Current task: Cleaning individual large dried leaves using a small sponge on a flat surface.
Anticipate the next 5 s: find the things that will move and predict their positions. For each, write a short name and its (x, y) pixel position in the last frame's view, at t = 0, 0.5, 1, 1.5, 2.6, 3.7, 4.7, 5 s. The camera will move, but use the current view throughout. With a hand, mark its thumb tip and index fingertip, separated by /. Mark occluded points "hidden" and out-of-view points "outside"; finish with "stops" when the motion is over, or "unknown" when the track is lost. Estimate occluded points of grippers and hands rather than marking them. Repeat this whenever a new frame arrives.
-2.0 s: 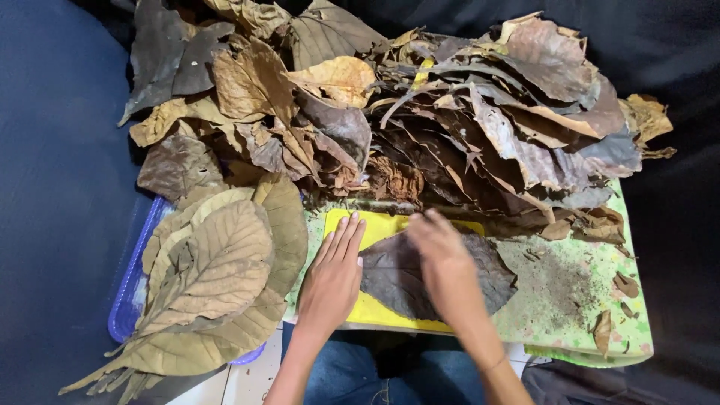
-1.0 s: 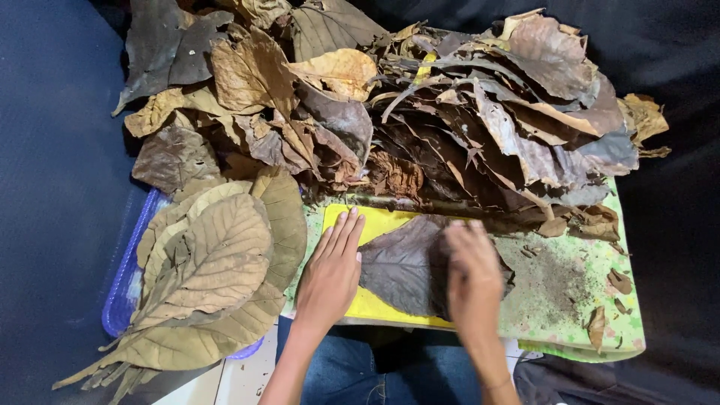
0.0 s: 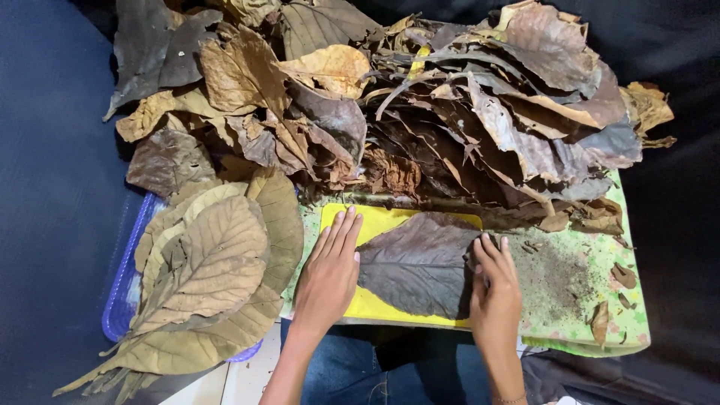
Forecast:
large dark grey-brown leaf: (429, 266) (429, 266) (429, 266) (429, 266) (429, 266) (427, 265) (148, 271) (138, 287)
small grey cleaning sponge: (484, 247) (384, 244) (473, 270) (373, 255) (462, 237) (560, 270) stops
left hand: (354, 257)/(356, 216) (353, 260)/(356, 218) (354, 259)/(356, 218) (352, 261)/(354, 219) (354, 259)/(356, 218) (360, 256)/(359, 227) (113, 310)/(36, 298) (134, 309)/(87, 279)
right hand: (480, 275)/(475, 245) (385, 286)/(372, 250) (474, 294)/(472, 259) (386, 293)/(362, 263) (468, 263)/(460, 231) (481, 257)/(488, 238) (190, 194)/(169, 204) (134, 281)/(101, 247)

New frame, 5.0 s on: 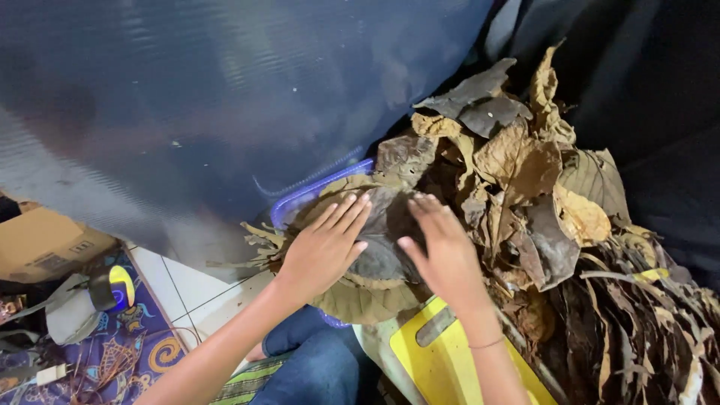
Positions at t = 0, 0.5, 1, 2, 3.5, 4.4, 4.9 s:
large dark grey-brown leaf: (380, 234) (382, 233) (406, 241) (498, 324) stops
left hand: (366, 243)/(371, 202) (363, 245)/(371, 210) (376, 250)/(383, 211) outside outside outside outside
right hand: (400, 236)/(409, 202) (390, 249)/(396, 212) (452, 337)/(451, 295) outside outside outside outside

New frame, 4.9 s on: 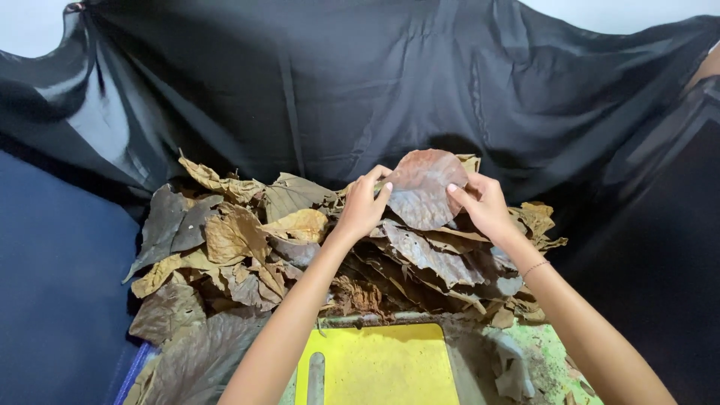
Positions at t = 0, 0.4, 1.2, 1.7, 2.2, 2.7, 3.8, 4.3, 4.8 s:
small round reddish-brown leaf: (424, 188) (411, 224) (380, 331) (376, 337) stops
small grey cleaning sponge: (513, 369) (513, 369) (513, 369) (470, 327) (350, 343) (389, 323) (395, 322) (394, 331) (394, 349)
left hand: (387, 185)/(393, 182) (358, 219)/(360, 211) (346, 338)/(345, 325) (341, 338)/(330, 314) (339, 349)/(329, 310) (342, 348)/(330, 312) (355, 352)/(331, 314) stops
right hand: (442, 188)/(445, 190) (445, 236)/(450, 216) (418, 329)/(427, 312) (461, 324)/(451, 307) (345, 348)/(334, 331) (380, 320)/(370, 309) (391, 322)/(382, 312) (387, 330)/(376, 319) (388, 349)/(376, 336)

